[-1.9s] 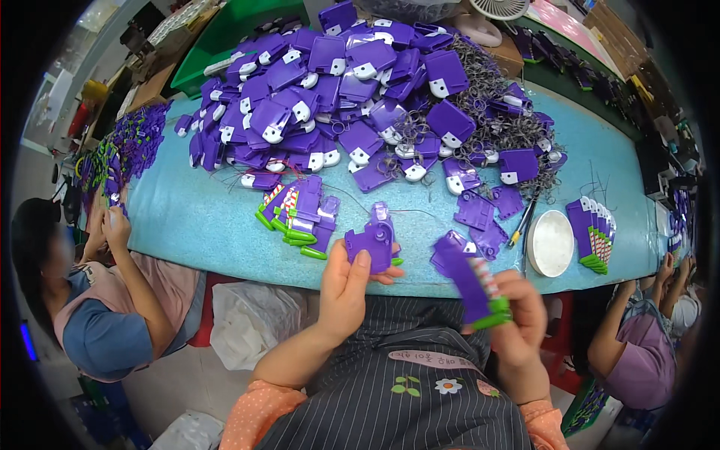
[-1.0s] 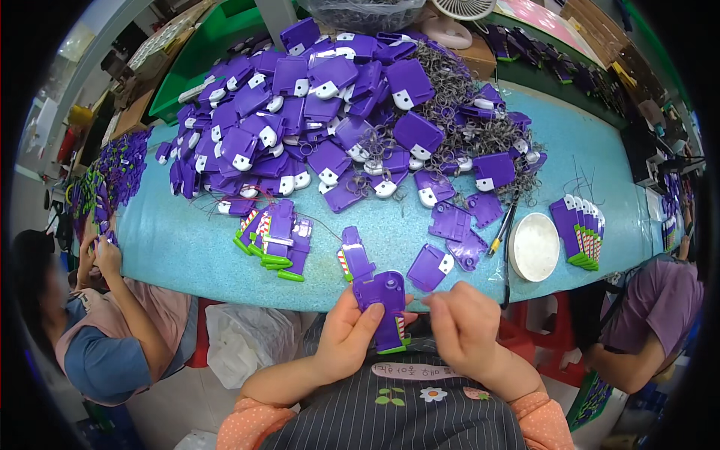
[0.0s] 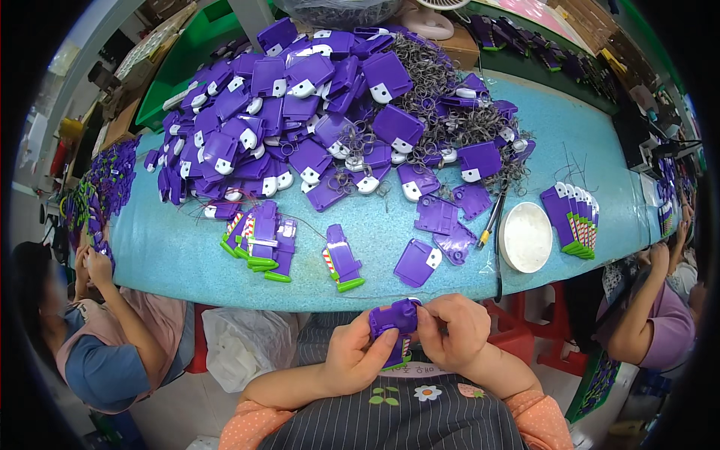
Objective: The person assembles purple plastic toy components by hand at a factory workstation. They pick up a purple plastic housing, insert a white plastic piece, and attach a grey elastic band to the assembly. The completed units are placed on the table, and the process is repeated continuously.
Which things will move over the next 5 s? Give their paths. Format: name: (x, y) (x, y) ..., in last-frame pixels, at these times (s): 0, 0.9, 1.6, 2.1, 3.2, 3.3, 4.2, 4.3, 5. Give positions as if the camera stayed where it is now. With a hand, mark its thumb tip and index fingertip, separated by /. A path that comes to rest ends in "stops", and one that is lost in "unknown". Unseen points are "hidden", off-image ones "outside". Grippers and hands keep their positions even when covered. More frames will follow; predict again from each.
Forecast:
purple inner plate: (394, 318) (398, 315) (379, 316) (323, 300) (331, 282) (332, 281) (378, 267) (392, 262) (389, 248)
purple striped piece with green end: (397, 350) hidden (388, 350) (345, 333) (348, 318) (349, 319) (388, 315) (403, 310) (410, 291)
small metal spring: hidden hidden hidden hidden (417, 261) (421, 261) (446, 251) (439, 258) (449, 233)
thin dark cord: hidden (372, 287) (375, 276) (306, 267) hidden hidden hidden hidden hidden
left hand: (392, 334)/(402, 311) (392, 325)/(390, 300) (375, 331)/(381, 301) (331, 313)/(334, 289) (334, 297)/(338, 274) (335, 295)/(339, 273) (380, 279)/(389, 256) (393, 274)/(405, 255) (395, 261)/(398, 237)
right hand: (420, 308)/(429, 309) (408, 315)/(405, 295) (402, 313)/(404, 300) (402, 203)/(411, 200) (431, 258)/(440, 245) (441, 259)/(447, 245) (467, 243)/(468, 248) (460, 252)/(459, 258) (460, 231)/(455, 227)

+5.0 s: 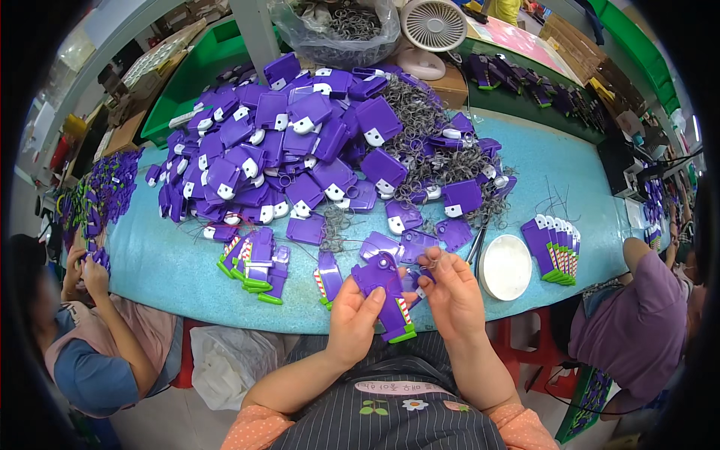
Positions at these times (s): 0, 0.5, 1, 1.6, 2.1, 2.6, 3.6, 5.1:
purple inner plate: (377, 276) (383, 333) (413, 319) (422, 345) (379, 355) (389, 356) (404, 370) hidden
purple striped piece with green end: (395, 316) (389, 363) (410, 356) (408, 372) (382, 385) (385, 394) (395, 393) hidden
purple cover with white tip: (412, 287) (412, 287) (412, 287) (412, 287) (408, 289) (427, 351) (410, 367) (414, 346)
small metal spring: (432, 263) (511, 275) (479, 308) (437, 341) (389, 355) (400, 347) hidden hidden
thin dark cord: hidden hidden hidden (432, 310) (371, 314) (369, 322) (379, 323) hidden
left hand: (382, 288)/(385, 266) (383, 346)/(391, 322) (411, 339)/(421, 310) (412, 362)/(426, 342) (378, 370)/(391, 345) (388, 382)/(398, 347) (401, 380)/(406, 362) (396, 361)/(395, 325)
right hand: (443, 261)/(438, 258) (521, 279)/(525, 279) (491, 304)/(488, 304) (447, 338)/(454, 328) (410, 301)/(430, 273) (433, 356)/(439, 332) (418, 364)/(428, 354) (420, 361)/(425, 342)

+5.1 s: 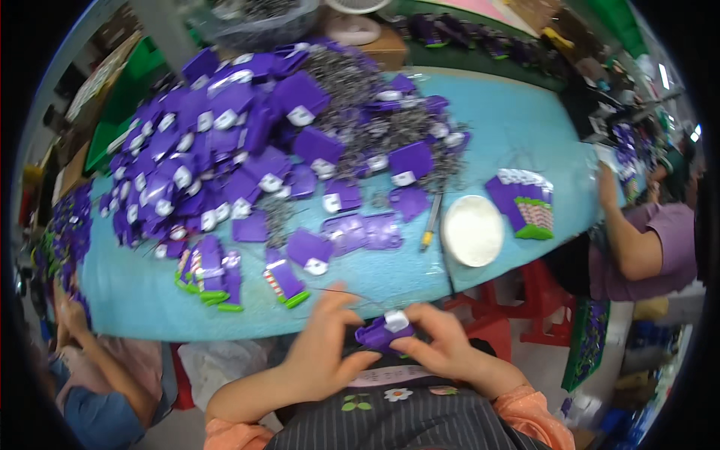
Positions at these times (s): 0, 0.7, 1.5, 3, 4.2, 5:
purple cover with white tip: (385, 332) (499, 192) stops
purple cover with white tip: (309, 251) (358, 315) (380, 274) stops
purple inner plate: hidden hidden (249, 304) (341, 338) (338, 336) (323, 333)
left hand: (369, 350)/(359, 313) (340, 317)/(351, 301) (254, 311)/(251, 293) (333, 344)/(345, 330) (339, 350)/(345, 327) (332, 356)/(339, 328)
right hand: (394, 346)/(395, 325) (414, 309)/(434, 243) (373, 311)/(374, 263) (328, 293)/(316, 270) (364, 329)/(372, 340) (372, 285)/(375, 263)

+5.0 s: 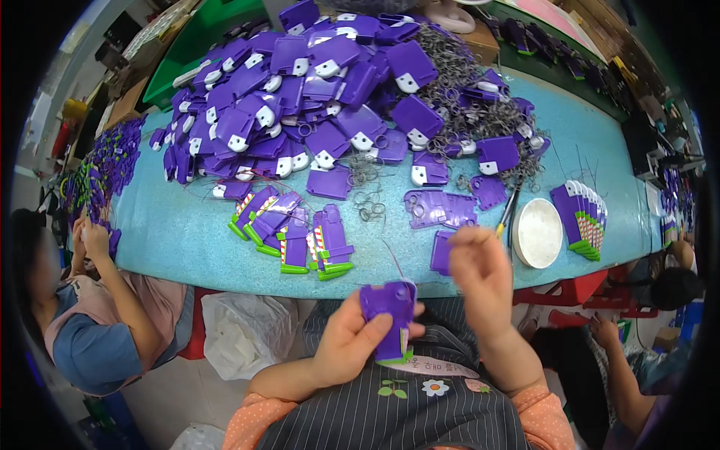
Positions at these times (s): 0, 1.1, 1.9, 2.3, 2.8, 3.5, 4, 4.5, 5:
purple cover with white tip: (444, 252) (444, 252) (444, 252) (444, 252) (444, 252) (450, 252) (433, 322) (411, 326) (412, 336)
purple inner plate: (387, 304) (400, 334) (422, 322) (430, 304) (447, 325) (405, 339) (394, 329) hidden hidden
purple striped piece with green end: (394, 342) hidden (416, 352) (425, 346) (433, 353) (410, 368) (403, 369) (409, 369) (416, 373)
small metal spring: hidden (418, 211) (531, 248) (536, 280) (464, 319) hidden hidden hidden hidden
thin dark cord: (394, 259) (405, 275) (435, 273) (444, 274) (456, 274) (428, 264) (409, 258) (411, 263) (418, 274)
left hand: (393, 329)/(404, 301) (396, 348)/(404, 326) (415, 338)/(432, 317) (428, 325)/(441, 296) (437, 343)/(452, 320) (403, 357)/(414, 331) (400, 352)/(408, 319) (402, 340)/(409, 319) (406, 350)/(410, 329)
right hand: (448, 262)/(455, 242) (425, 208)/(434, 227) (546, 254)/(547, 253) (543, 281)/(541, 281) (476, 323)/(481, 313) (449, 280)/(455, 247) (446, 321)/(446, 301) (420, 330)/(422, 304) (429, 334)/(430, 330)

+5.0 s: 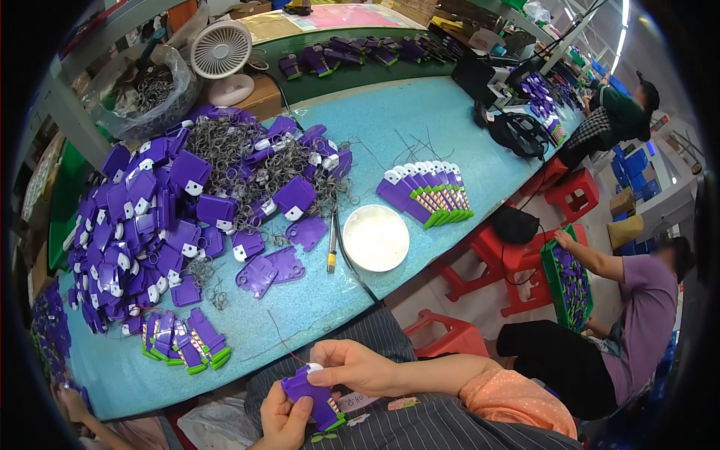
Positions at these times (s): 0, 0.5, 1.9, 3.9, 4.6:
purple cover with white tip: (306, 384) (298, 380) (301, 356) (349, 323) (389, 194)
purple striped piece with green end: (327, 412) (320, 401) (331, 367) (356, 336) (386, 279)
thin dark cord: (280, 334) (286, 327) (258, 324) hidden hidden
left hand: (306, 397)/(306, 378) (307, 393)/(300, 380) (302, 364)/(299, 352) (304, 342)/(281, 317) (241, 262)/(242, 248)
right hand: (314, 378)/(317, 373) (307, 383)/(315, 373) (324, 369)/(328, 367) (362, 320)/(354, 307) (393, 200)/(403, 188)

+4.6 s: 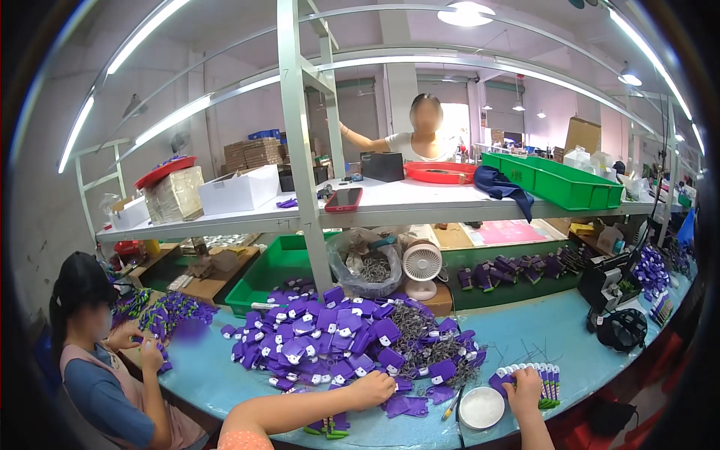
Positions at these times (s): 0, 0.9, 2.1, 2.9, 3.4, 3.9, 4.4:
purple striped piece with green end: (477, 427) (516, 392) stops
purple cover with white tip: (401, 385) (401, 426) (406, 423) (406, 423) hidden hidden hidden
purple inner plate: hidden (399, 428) (325, 423) (333, 411) (373, 447) (352, 425) (355, 423)
purple striped piece with green end: hidden hidden (344, 424) (348, 431) outside outside (359, 449)
left hand: (386, 394)/(391, 386) (386, 439)/(392, 428) (320, 419)/(327, 415) (326, 411)/(339, 408) (370, 449)/outside (350, 429)/(360, 421) (354, 433)/(364, 425)
right hand: (505, 386)/(514, 379) (395, 446)/(407, 406) (347, 444)/(350, 427) (350, 441)/(348, 432) (383, 403)/(380, 395) (378, 421)/(376, 411) (374, 422)/(375, 420)

